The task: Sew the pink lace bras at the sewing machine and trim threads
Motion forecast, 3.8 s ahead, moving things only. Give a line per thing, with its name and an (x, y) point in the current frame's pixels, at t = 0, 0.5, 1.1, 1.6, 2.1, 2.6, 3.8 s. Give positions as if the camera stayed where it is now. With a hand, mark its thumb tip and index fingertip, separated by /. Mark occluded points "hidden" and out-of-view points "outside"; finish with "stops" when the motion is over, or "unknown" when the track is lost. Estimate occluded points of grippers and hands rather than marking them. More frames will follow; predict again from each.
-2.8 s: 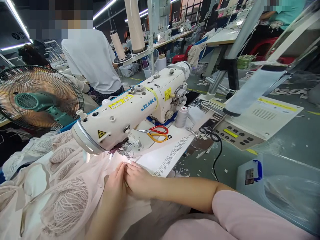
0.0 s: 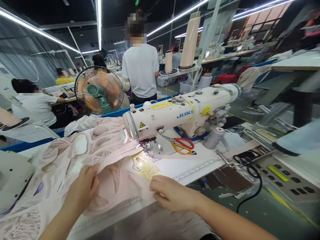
pink lace bra: (107, 173) (113, 174) (116, 159) (109, 172) (110, 172) (108, 170) (109, 168)
right hand: (158, 196)/(155, 197) (163, 163)/(164, 163) (140, 176)/(144, 167) (140, 187)/(136, 172) (149, 184)/(147, 170) (148, 180)/(146, 167) (149, 180)/(147, 168)

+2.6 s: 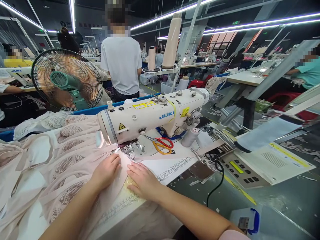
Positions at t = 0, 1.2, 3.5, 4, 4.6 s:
pink lace bra: (78, 183) (77, 181) (76, 180) (71, 170) (73, 165)
left hand: (119, 164)/(122, 161) (120, 164)/(121, 158) (88, 217)/(97, 204) (81, 207)/(83, 193) outside
right hand: (127, 188)/(126, 173) (129, 188)/(127, 174) (129, 180)/(126, 172) (156, 228)/(151, 219) (147, 207)/(144, 201)

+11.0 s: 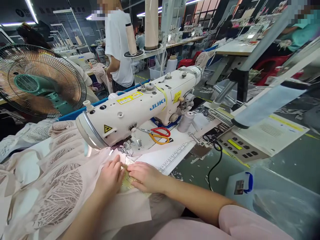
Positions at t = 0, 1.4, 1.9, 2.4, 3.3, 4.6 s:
pink lace bra: (70, 195) hidden hidden (83, 177) (71, 199) (69, 191)

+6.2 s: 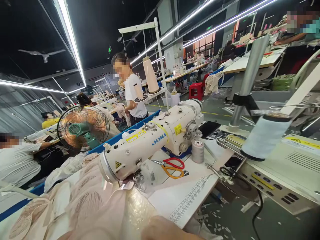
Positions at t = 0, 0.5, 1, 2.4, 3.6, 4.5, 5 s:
pink lace bra: (102, 217) (98, 229) (96, 235) (92, 237) (92, 232) (105, 230) (105, 227)
right hand: outside (148, 233)/(151, 231) (144, 204)/(143, 204) (146, 227)/(141, 220) (145, 230)/(139, 214) unknown

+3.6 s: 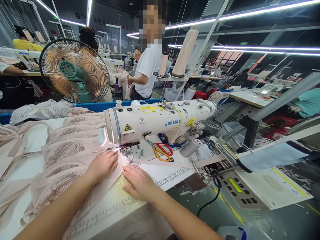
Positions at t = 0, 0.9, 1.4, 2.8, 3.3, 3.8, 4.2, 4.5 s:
pink lace bra: (70, 177) (81, 178) (82, 176) hidden hidden (70, 184) (72, 181) (72, 177)
pink lace bra: (10, 153) (10, 153) (10, 153) outside outside (0, 157) stops
left hand: (116, 161)/(118, 157) (119, 184)/(122, 175) (119, 181)/(121, 176) outside outside unknown

